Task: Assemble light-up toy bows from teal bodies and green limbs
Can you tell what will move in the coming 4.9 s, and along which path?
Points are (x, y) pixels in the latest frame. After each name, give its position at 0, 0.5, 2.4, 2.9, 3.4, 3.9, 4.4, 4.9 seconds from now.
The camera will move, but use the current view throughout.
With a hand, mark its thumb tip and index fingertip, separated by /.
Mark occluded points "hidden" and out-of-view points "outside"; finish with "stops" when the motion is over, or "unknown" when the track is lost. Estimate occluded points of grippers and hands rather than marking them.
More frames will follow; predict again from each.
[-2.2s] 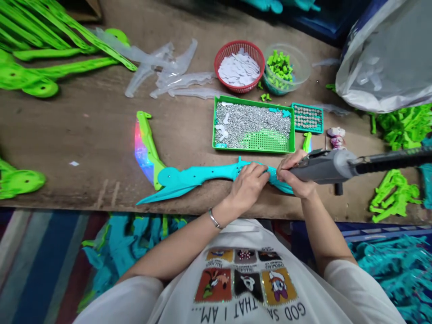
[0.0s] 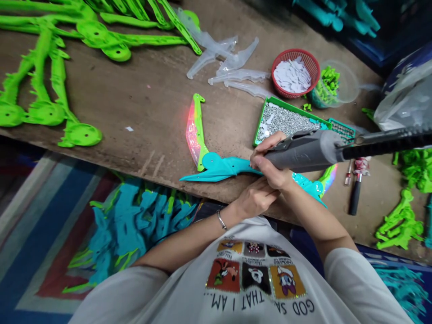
teal toy bow with green light-up limbs: (262, 169) (268, 169) (264, 169) (270, 170) (273, 172) (278, 174) stops
gray corded electric screwdriver: (347, 152) (339, 152) (264, 149) (374, 151) (368, 151) (359, 145) stops
left hand: (275, 195)/(279, 197) (276, 194)/(285, 193) (272, 196)/(276, 196) (275, 194)/(285, 193) (283, 180)/(286, 167) (271, 123)/(270, 114) (272, 116)/(273, 111) (282, 121)/(281, 123)

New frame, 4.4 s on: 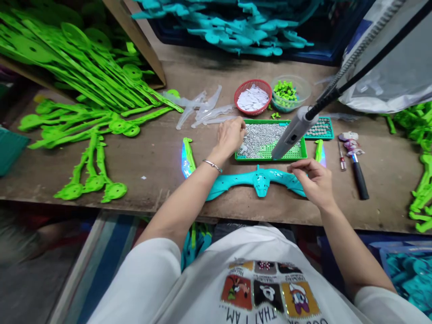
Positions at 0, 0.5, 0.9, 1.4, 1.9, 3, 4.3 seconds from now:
left hand: (245, 133)/(246, 129) (249, 134)/(250, 136) (276, 185)/(275, 184) (278, 180)/(275, 165) (276, 194)/(273, 164) (268, 197)/(269, 160) (268, 183)/(270, 145)
right hand: (294, 169)/(291, 168) (289, 175)/(287, 172) (283, 187)/(284, 186) (297, 177)/(295, 177) (292, 177)/(291, 176) (289, 177)/(286, 177) (284, 173)/(281, 173)

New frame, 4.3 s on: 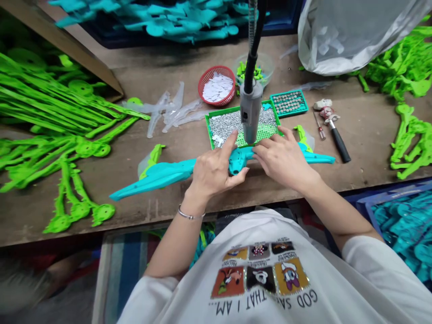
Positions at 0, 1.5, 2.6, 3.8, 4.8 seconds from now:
teal toy bow with green light-up limbs: (236, 159) (241, 172) (244, 174) stops
gray corded electric screwdriver: (250, 110) (250, 110) (279, 131) (274, 139) (271, 160)
left hand: (246, 169)/(236, 130) (251, 187)/(235, 154) (254, 187)/(237, 156) (258, 191)/(251, 162) (254, 190)/(253, 162)
right hand: (258, 155)/(257, 157) (254, 146)/(265, 123) (286, 146)/(248, 134) (244, 150)/(250, 143) (240, 174)/(245, 164)

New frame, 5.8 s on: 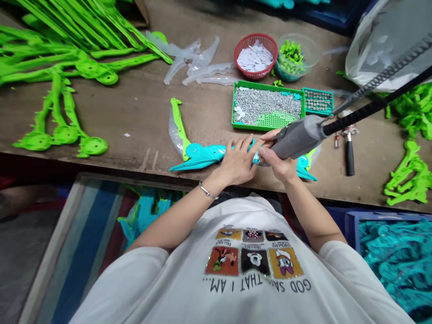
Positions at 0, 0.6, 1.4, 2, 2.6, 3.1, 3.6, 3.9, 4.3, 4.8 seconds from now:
teal toy bow with green light-up limbs: (251, 157) (254, 154) (256, 152) (258, 153) (261, 152) (261, 152) (261, 154) (259, 154) (257, 153) (257, 151)
gray corded electric screwdriver: (295, 140) (318, 125) (321, 108) (305, 86) stops
left hand: (257, 163)/(262, 141) (262, 165)/(263, 157) (254, 161)/(259, 155) (254, 165)/(257, 159) (258, 168)/(267, 155) (256, 169)/(273, 159) (261, 178)/(265, 142) (254, 172)/(265, 144) (252, 170)/(259, 147) (255, 172)/(256, 148)
right hand: (258, 149)/(260, 140) (274, 136)/(275, 130) (283, 117)/(285, 112) (295, 145)/(312, 131) (265, 175)/(268, 167) (266, 175)/(269, 168) (263, 175)/(266, 166) (259, 174)/(262, 166) (259, 174)/(257, 171) (256, 171)/(261, 173)

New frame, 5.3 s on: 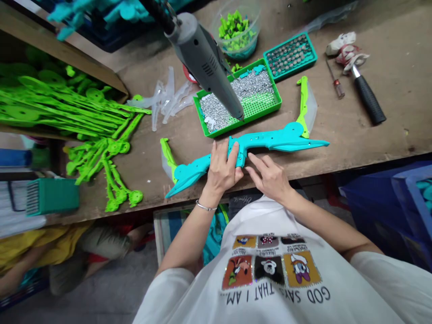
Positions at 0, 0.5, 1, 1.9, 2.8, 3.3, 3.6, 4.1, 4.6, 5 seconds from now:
left hand: (242, 167)/(238, 144) (239, 164)/(235, 141) (235, 160)/(232, 136) (233, 158)/(231, 134) (232, 159)/(231, 135) (234, 161)/(230, 135) (234, 161)/(231, 136) (237, 164)/(233, 139) (235, 161)/(229, 133) (236, 163)/(233, 136)
right hand: (249, 170)/(247, 156) (251, 166)/(243, 149) (251, 164)/(241, 145) (250, 161)/(240, 143) (247, 164)/(238, 157) (241, 143)/(243, 141) (241, 145)/(244, 142) (242, 145)/(249, 150) (242, 143)/(244, 142) (241, 144)/(246, 149)

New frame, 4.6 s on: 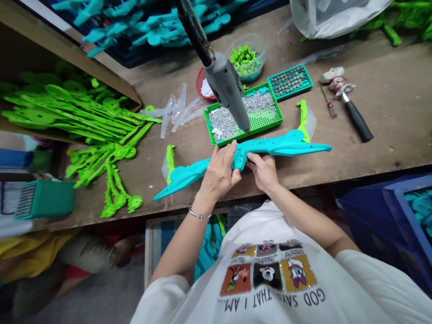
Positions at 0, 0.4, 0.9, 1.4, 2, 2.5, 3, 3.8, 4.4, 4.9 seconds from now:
gray corded electric screwdriver: (227, 90) (227, 90) (227, 90) (227, 90) (227, 90) (234, 101) (210, 121) (244, 131) (264, 137) (254, 135)
left hand: (240, 169)/(236, 143) (241, 171)/(239, 146) (248, 181)/(246, 151) (249, 173)/(245, 148) (252, 173)/(245, 150) (253, 170)/(245, 150) (250, 169)/(244, 150) (251, 169)/(244, 149) (250, 169)/(244, 150) (247, 166)/(241, 145)
right hand: (248, 152)/(249, 151) (247, 153)/(250, 159) (242, 164)/(246, 158) (244, 157)/(246, 161) (241, 136)/(256, 109) (217, 121)/(224, 97) (201, 133)/(207, 130) unknown

